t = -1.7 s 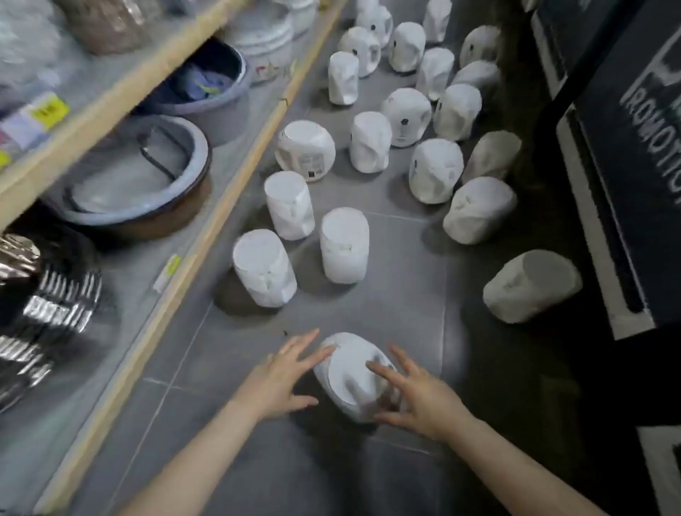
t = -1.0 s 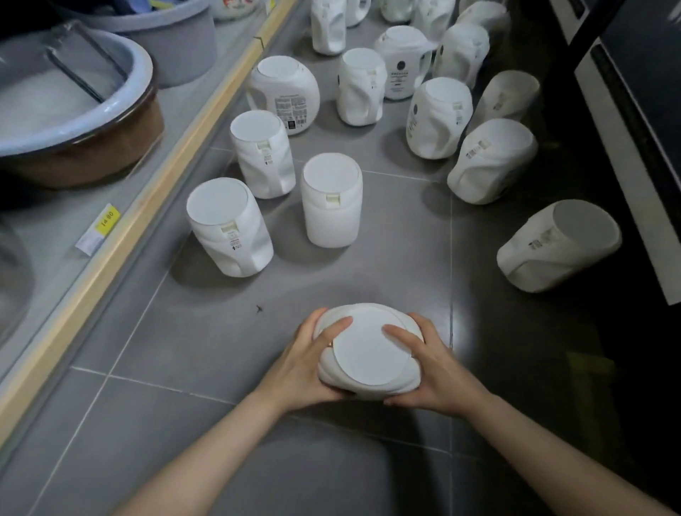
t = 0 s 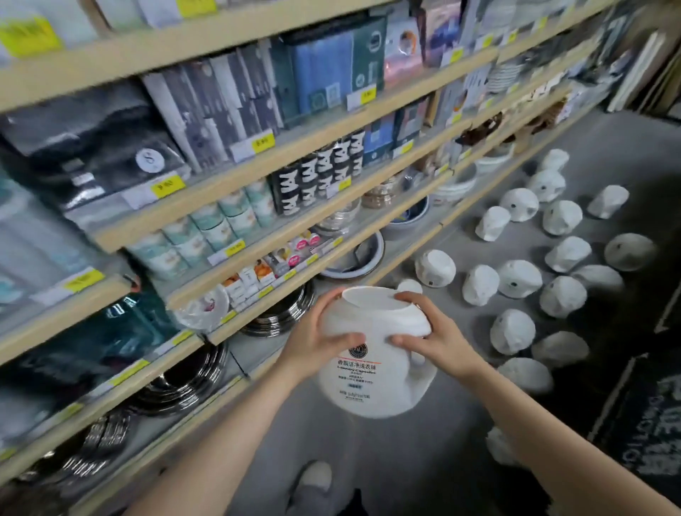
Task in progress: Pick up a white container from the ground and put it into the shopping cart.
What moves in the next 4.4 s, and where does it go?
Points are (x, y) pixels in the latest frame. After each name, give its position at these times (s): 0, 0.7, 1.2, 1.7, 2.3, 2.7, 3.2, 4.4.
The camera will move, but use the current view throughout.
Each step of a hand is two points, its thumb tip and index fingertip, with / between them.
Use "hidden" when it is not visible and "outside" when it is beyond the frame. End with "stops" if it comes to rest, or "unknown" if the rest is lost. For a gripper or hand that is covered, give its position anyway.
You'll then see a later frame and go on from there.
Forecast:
white plastic detergent container: (375, 353) outside outside outside outside outside outside outside
left hand: (363, 341)/(350, 292) outside outside outside outside outside outside (366, 369)/(366, 331)
right hand: (390, 339)/(393, 299) outside outside outside outside outside outside (436, 398)/(439, 353)

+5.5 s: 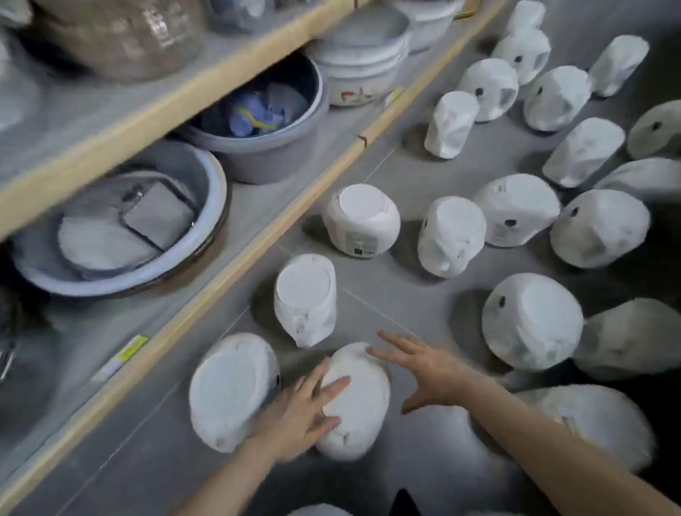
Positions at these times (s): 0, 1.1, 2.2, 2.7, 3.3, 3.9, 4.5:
white plastic detergent container: (353, 401) (393, 325) hidden hidden hidden hidden hidden
left hand: (342, 413)/(349, 373) (370, 377)/(383, 294) unknown
right hand: (399, 403)/(367, 340) (418, 369)/(412, 285) unknown

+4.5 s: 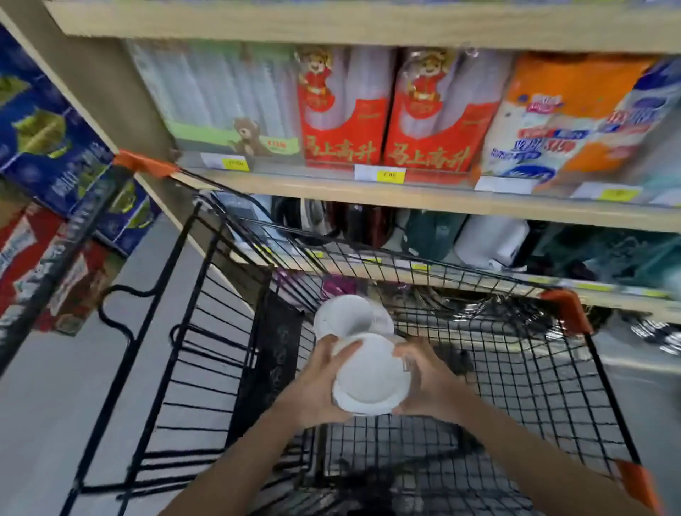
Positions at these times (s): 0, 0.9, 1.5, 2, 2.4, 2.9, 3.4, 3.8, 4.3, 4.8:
white plastic detergent container: (371, 373) (356, 378) stops
left hand: (359, 417)/(360, 337) (342, 404)/(348, 348) (569, 378)/(575, 349) outside outside outside outside outside outside outside
right hand: (390, 412)/(392, 355) (369, 410)/(369, 364) (631, 436)/(620, 394) outside outside outside outside outside outside outside

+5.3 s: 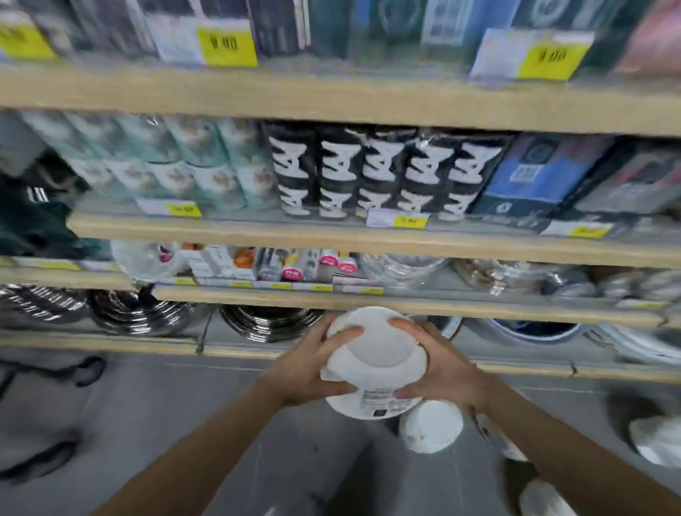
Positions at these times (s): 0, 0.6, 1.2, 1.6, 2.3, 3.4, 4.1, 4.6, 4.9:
white plastic detergent container: (373, 363) outside hidden hidden outside outside outside outside hidden
left hand: (356, 384)/(359, 324) outside unknown
right hand: (394, 394)/(389, 319) outside/(147, 342) unknown

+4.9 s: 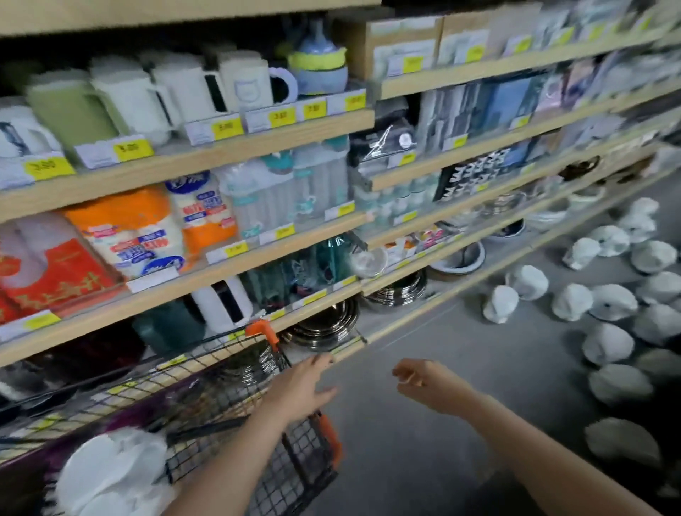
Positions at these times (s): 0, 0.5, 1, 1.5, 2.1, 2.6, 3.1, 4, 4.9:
white plastic detergent container: (623, 442) (623, 442) (623, 442) (623, 442) (623, 442) (622, 441) (581, 421) (596, 407) (678, 322)
left hand: (342, 385)/(339, 354) (492, 306)/(488, 286) (541, 250)/(540, 242) (614, 248)/(623, 247) (626, 342)/(634, 350) (584, 386)/(607, 398) (569, 390)/(600, 402) (588, 389)/(625, 409) outside
right hand: (400, 385)/(395, 375) (553, 320)/(545, 316) (599, 277)/(597, 276) (662, 291)/(659, 289) (624, 375)/(636, 380) (601, 417)/(631, 426) (557, 407)/(583, 410) (588, 392)/(619, 411) outside

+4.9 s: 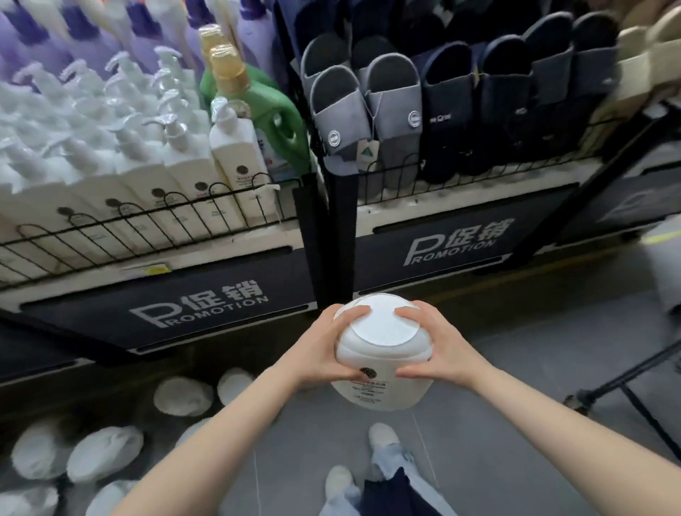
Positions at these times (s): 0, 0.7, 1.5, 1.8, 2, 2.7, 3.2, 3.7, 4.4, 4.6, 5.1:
white plastic detergent container: (382, 352) (659, 315) outside outside outside outside outside outside outside outside hidden
left hand: (366, 374)/(368, 306) (653, 324)/(680, 266) outside outside outside outside outside outside outside outside outside/(665, 434)
right hand: (392, 370)/(391, 311) outside outside outside outside outside outside outside outside outside (600, 354)/(583, 382)

